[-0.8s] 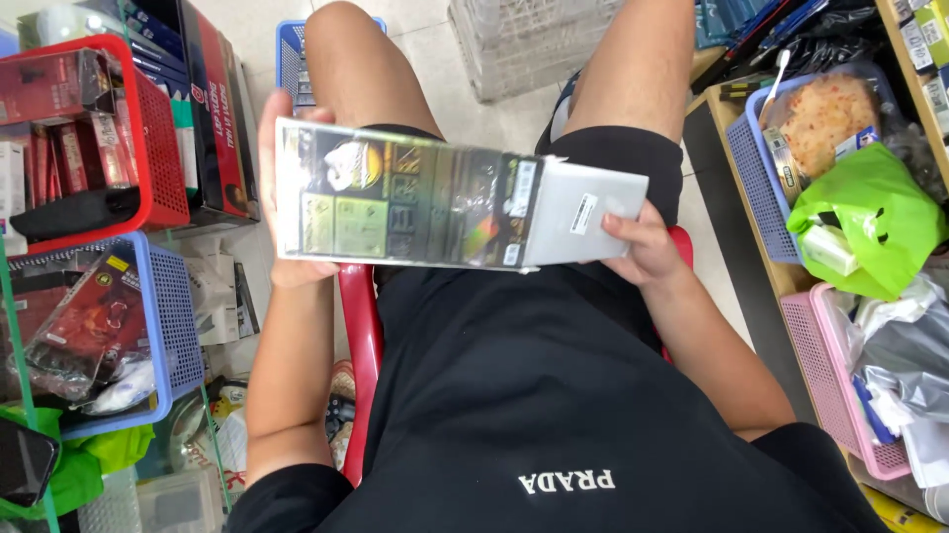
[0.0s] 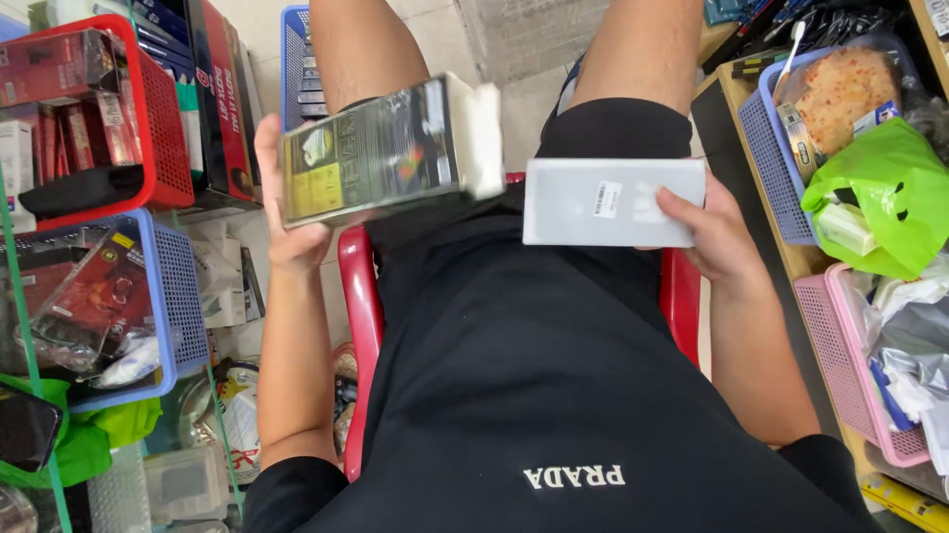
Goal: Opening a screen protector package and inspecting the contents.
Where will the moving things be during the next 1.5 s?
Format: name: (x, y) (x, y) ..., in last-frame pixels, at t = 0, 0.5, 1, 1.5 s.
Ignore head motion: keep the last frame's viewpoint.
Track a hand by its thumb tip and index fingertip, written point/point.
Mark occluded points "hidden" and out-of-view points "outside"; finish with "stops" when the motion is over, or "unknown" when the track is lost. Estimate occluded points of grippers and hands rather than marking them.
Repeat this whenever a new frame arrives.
shiny screen protector box: (385, 151) (406, 181) (399, 197) (399, 197)
white sleeve with barcode sticker: (614, 203) (644, 186) (601, 211) (563, 228)
white screen protector sheet: hidden (599, 200) (627, 224) (627, 224)
left hand: (299, 229)/(270, 113) (366, 238)/(337, 142) (539, 226)/(590, 136) (551, 264)/(598, 218)
right hand: (660, 192)/(656, 166) (684, 183)/(692, 169) (650, 176)/(690, 146) (611, 221)/(613, 205)

